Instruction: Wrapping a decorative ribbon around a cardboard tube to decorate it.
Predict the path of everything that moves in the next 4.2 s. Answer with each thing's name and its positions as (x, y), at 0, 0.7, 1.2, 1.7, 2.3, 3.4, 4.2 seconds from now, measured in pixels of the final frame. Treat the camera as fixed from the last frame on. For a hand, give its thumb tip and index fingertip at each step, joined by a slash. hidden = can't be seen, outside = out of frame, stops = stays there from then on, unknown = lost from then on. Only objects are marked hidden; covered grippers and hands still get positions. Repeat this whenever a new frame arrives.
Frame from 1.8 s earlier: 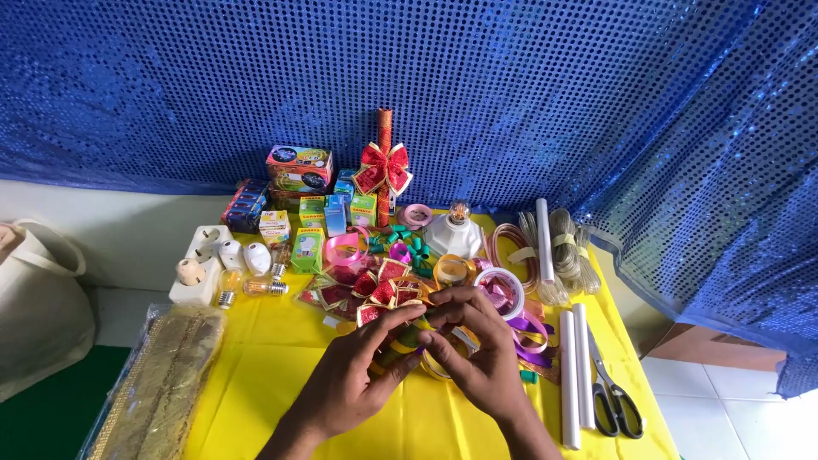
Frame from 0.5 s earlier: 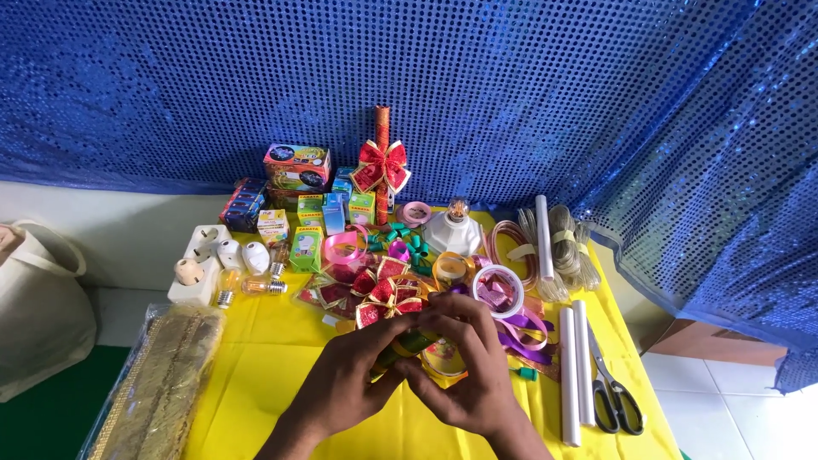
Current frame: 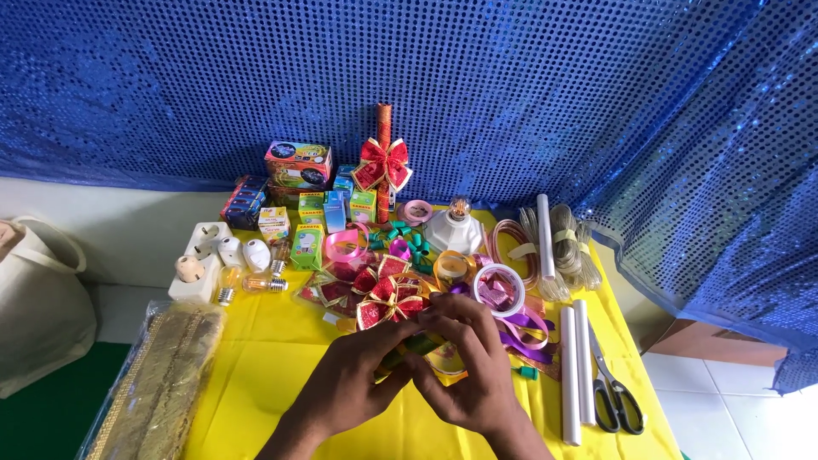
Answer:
green tube with yellow spiral ribbon: (394, 355) (381, 353) (370, 353) (358, 350) (362, 351) stops
left hand: (414, 364)/(430, 323) (415, 361)/(424, 317) (410, 363)/(437, 321) (411, 347)/(420, 305) (411, 349)/(422, 318) stops
right hand: (413, 355)/(425, 322) (443, 323)/(448, 299) (439, 336)/(436, 311) (461, 317)/(468, 293) (428, 330)/(432, 316) (432, 329)/(437, 320) (436, 322)/(441, 306)

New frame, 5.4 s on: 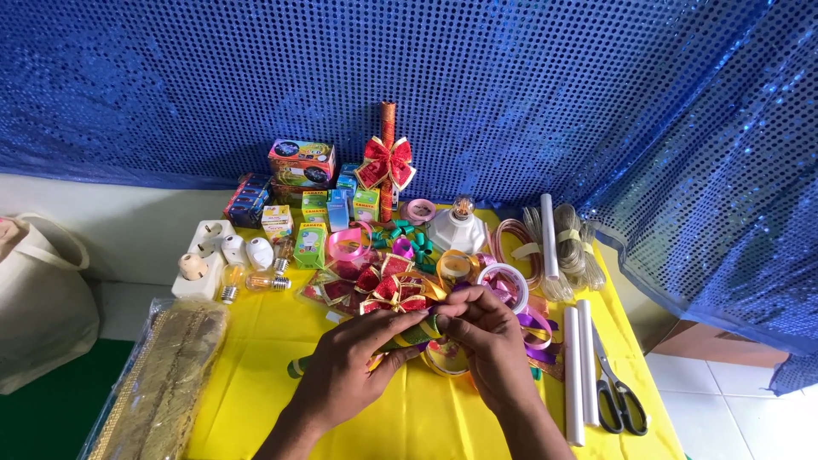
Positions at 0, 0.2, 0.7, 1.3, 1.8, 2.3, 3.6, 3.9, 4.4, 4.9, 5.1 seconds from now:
green tube with yellow spiral ribbon: (371, 345) (371, 346) (362, 343) (369, 325) (341, 323) (363, 299) (416, 292) (400, 294) (389, 302) (381, 305) (379, 306)
left hand: (411, 349)/(424, 311) (411, 348)/(426, 309) (412, 346)/(424, 311) (397, 326)/(387, 288) (306, 287)/(303, 260) (311, 290)/(306, 289) (364, 303)/(345, 274) (370, 310)/(360, 319) (379, 316)/(374, 292) (391, 320)/(383, 292) (392, 321)/(383, 294)
right hand: (442, 320)/(450, 304) (440, 321)/(450, 303) (458, 314)/(462, 297) (447, 312)/(446, 303) (408, 328)/(393, 332) (425, 328)/(422, 314) (476, 297)/(483, 275) (463, 302)/(465, 279) (450, 309)/(455, 283) (442, 313)/(448, 287) (442, 313)/(448, 288)

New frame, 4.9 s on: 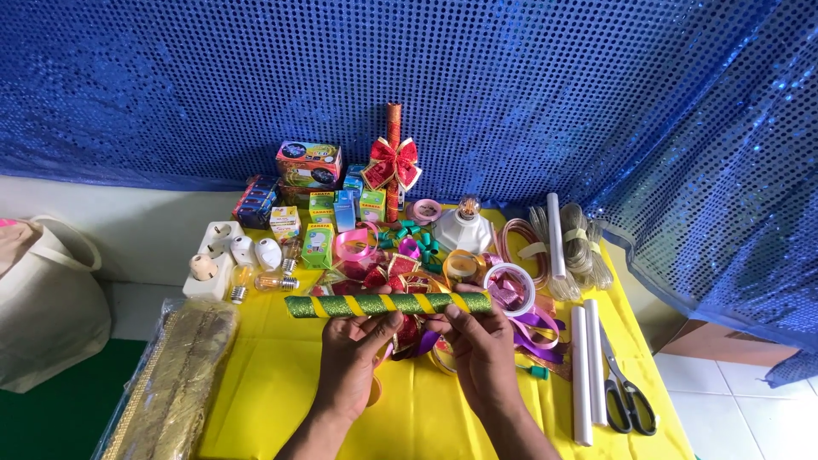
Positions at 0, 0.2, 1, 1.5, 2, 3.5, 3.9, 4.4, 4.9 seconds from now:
green tube with yellow spiral ribbon: (389, 304) (386, 305) (382, 311) (385, 308) (389, 302) (371, 312) (371, 312) (366, 314) (370, 304)
left hand: (398, 319)/(390, 292) (399, 320)/(390, 294) (403, 323)/(394, 297) (397, 320)/(395, 293) (393, 316)/(395, 295) (408, 328)/(403, 295) (409, 329)/(406, 302) (411, 332)/(409, 301) (391, 313)/(390, 288)
right hand: (449, 312)/(455, 286) (449, 313)/(455, 287) (444, 315)/(453, 289) (450, 313)/(457, 300) (458, 307)/(461, 301) (438, 320)/(443, 310) (437, 321)/(442, 311) (436, 322)/(440, 307) (429, 327)/(441, 303)

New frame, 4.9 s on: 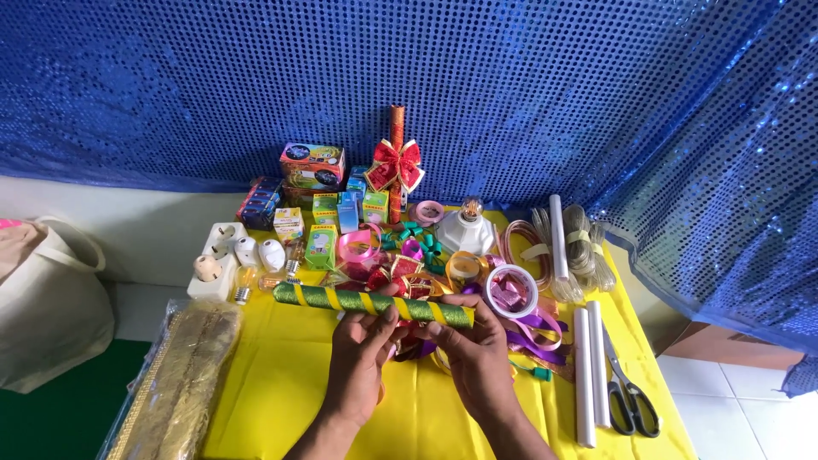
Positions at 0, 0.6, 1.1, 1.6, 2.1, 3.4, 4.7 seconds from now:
green tube with yellow spiral ribbon: (373, 304) (347, 302) (352, 304) (355, 304) (384, 295) (414, 277) (406, 274)
left hand: (394, 314)/(394, 288) (375, 299)/(376, 284) (383, 304)/(377, 287) (382, 303)/(380, 284) (393, 307)/(385, 280) (313, 284)/(315, 283) (385, 292)/(382, 275)
right hand: (432, 327)/(444, 304) (436, 319)/(449, 297) (442, 315)/(450, 304) (438, 316)/(460, 299) (469, 301)/(482, 278) (497, 286)/(512, 266) (488, 292)/(498, 271)

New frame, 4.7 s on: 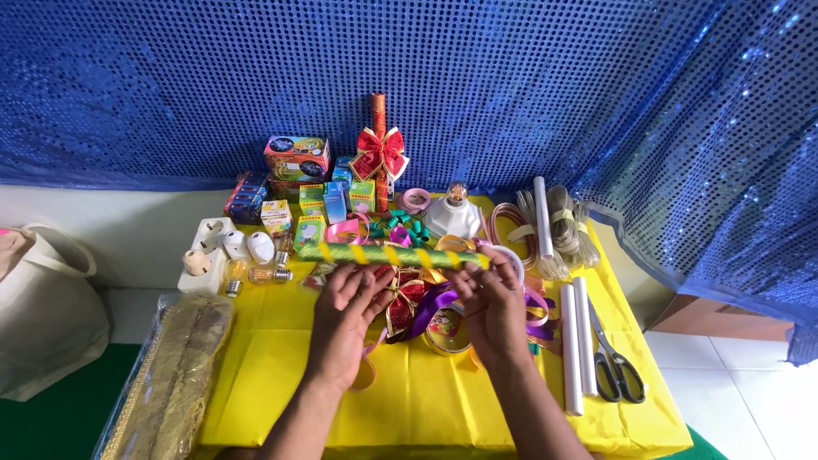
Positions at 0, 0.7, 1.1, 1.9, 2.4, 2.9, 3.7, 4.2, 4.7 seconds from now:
green tube with yellow spiral ribbon: (394, 257) (316, 284) (371, 306) (358, 298) (325, 289) (323, 292) (329, 295) (332, 295) (337, 295)
purple satin ribbon: (437, 300) (438, 295) (424, 305) (475, 266) (495, 275) (483, 287) (470, 268) (447, 266) (447, 266)
pink glitter ribbon: (493, 270) (493, 270) (493, 270) (493, 270) (493, 270) (493, 270) (527, 269) (504, 285) (504, 285)
white tape roll: (504, 266) (504, 266) (504, 266) (504, 266) (504, 266) (504, 266) (504, 266) (501, 267) (510, 236)
left hand: (372, 274)/(369, 259) (303, 263)/(324, 255) (399, 299)/(394, 297) (384, 291)/(383, 280) (357, 277)/(349, 254) (354, 277)/(345, 256) (360, 280)/(353, 262) (364, 282)/(357, 266) (369, 283)/(363, 267)
right hand: (474, 270)/(484, 250) (460, 282)/(458, 264) (431, 300)/(426, 298) (506, 253)/(505, 246) (527, 273)/(524, 250) (494, 320)/(492, 311) (563, 259)/(560, 249) (486, 289)/(492, 269) (534, 252)/(538, 238)

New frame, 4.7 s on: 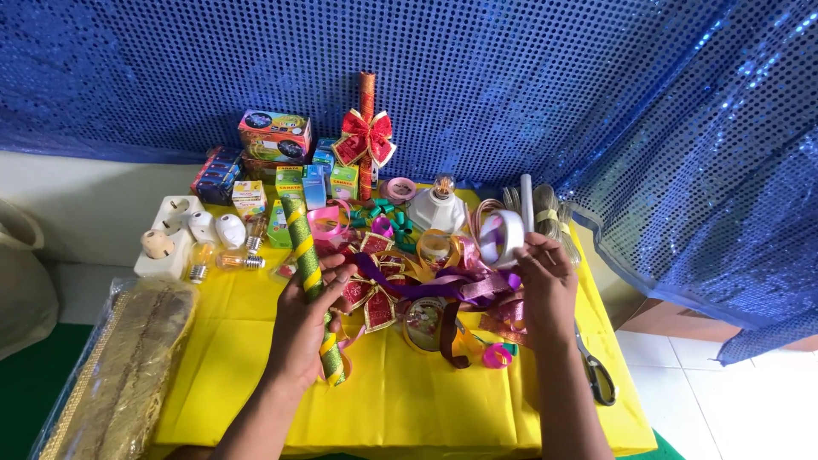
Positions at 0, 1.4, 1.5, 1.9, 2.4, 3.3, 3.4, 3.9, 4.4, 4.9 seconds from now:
green tube with yellow spiral ribbon: (314, 290) (340, 300) (341, 300) (353, 304) (363, 306) (356, 305) (351, 304) (240, 280) (225, 277) (245, 278)
pink glitter ribbon: (492, 287) (493, 251) (486, 248) (480, 262) (418, 297) (397, 318) (396, 318) (363, 307) (350, 310) (384, 267)
left hand: (350, 279)/(344, 261) (376, 287)/(372, 273) (374, 288)/(373, 273) (388, 294)/(385, 277) (403, 313)/(393, 288) (392, 301)/(385, 301) (385, 298)/(378, 301) (262, 255)/(258, 255) (249, 252)/(244, 253) (280, 262)/(268, 263)
right hand: (521, 253)/(526, 239) (516, 250)/(510, 246) (503, 251)/(502, 247) (499, 256)/(493, 250) (428, 286)/(427, 274) (403, 308)/(402, 300) (402, 315)/(404, 296) (478, 274)/(472, 263) (408, 347)/(396, 323) (495, 270)/(496, 259)

